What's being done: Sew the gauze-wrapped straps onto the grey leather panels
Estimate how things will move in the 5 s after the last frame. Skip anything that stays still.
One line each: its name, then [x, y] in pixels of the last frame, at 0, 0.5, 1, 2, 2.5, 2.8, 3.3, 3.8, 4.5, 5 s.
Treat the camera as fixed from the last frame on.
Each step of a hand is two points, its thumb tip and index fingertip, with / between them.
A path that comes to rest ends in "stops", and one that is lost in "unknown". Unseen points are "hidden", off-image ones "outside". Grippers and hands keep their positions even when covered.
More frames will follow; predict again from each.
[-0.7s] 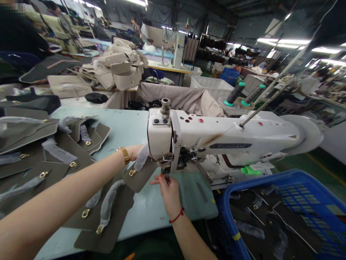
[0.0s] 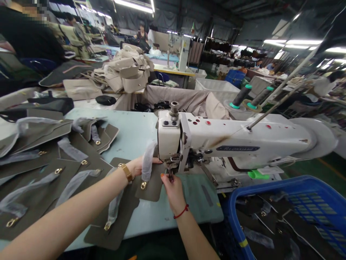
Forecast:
grey leather panel with gauze-wrapped strap: [152, 177] [155, 180] [155, 179] [157, 179] [162, 179] [162, 178] [159, 173] [157, 170] [156, 172] hidden
small dark thread snips: [170, 176] [173, 177] [172, 177] [175, 177] [184, 172] [183, 173] [181, 175] [174, 175] [176, 185] [177, 190]
left hand: [162, 163]/[166, 160] [162, 166]/[165, 164] [161, 167]/[166, 164] [162, 167]/[164, 165] [166, 172]/[164, 166] [166, 171]/[164, 166] [166, 166]/[165, 160] [162, 163]/[162, 159] [151, 183]/[157, 176] unknown
right hand: [163, 174]/[165, 183] [165, 175]/[165, 183] [165, 175]/[163, 181] [168, 176]/[168, 184] [177, 172]/[182, 175] unknown

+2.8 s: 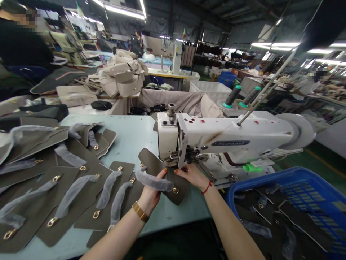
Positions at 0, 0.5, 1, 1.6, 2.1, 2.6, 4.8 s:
grey leather panel with gauze-wrapped strap: [162, 177] [160, 172] [158, 170] [157, 172] hidden hidden [142, 172]
small dark thread snips: [182, 171] [181, 172] [174, 174] [177, 183] [178, 187] [179, 184] [173, 194]
left hand: [167, 170]/[164, 166] [166, 165]/[165, 160] [162, 163]/[162, 159] [153, 183]/[158, 176] unknown

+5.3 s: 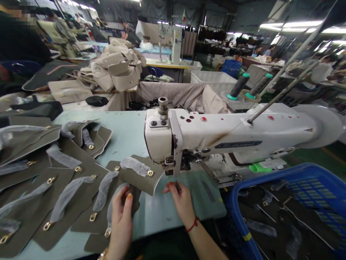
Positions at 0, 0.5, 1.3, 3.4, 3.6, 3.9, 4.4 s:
grey leather panel with gauze-wrapped strap: [141, 173] [138, 171] [130, 179] [137, 168] [137, 166] [133, 172] [126, 171]
small dark thread snips: [178, 188] [170, 176] hidden hidden hidden hidden hidden
right hand: [171, 183]/[165, 192] [163, 171]/[160, 179] [165, 171]/[161, 173] [165, 168]/[159, 177] stops

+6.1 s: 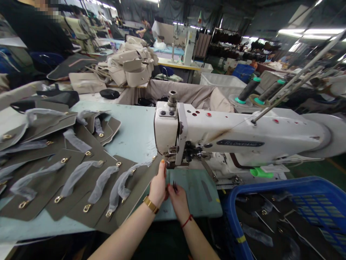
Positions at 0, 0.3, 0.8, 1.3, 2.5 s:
grey leather panel with gauze-wrapped strap: [135, 188] [136, 183] [137, 189] [148, 196] [160, 200]
small dark thread snips: [175, 188] [176, 179] [167, 171] [170, 172] [175, 170]
left hand: [166, 163]/[172, 170] [157, 175]/[157, 174] [166, 160]/[171, 155] [167, 160]/[169, 160] [166, 159]/[168, 159]
right hand: [169, 184]/[165, 193] [170, 173]/[164, 179] [161, 167]/[161, 177] [164, 168]/[165, 178] [166, 167]/[164, 172]

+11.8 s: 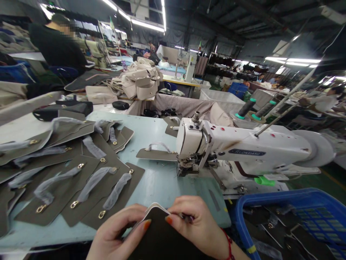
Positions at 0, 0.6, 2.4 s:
grey leather panel with gauze-wrapped strap: [161, 240] [160, 243] [160, 209]
small dark thread snips: [187, 217] [183, 215] [178, 218]
left hand: [148, 223]/[151, 224] [155, 223]/[157, 233] [164, 211]/[168, 211]
right hand: [167, 220]/[163, 224] [160, 215]/[157, 219] [167, 217]/[172, 228]

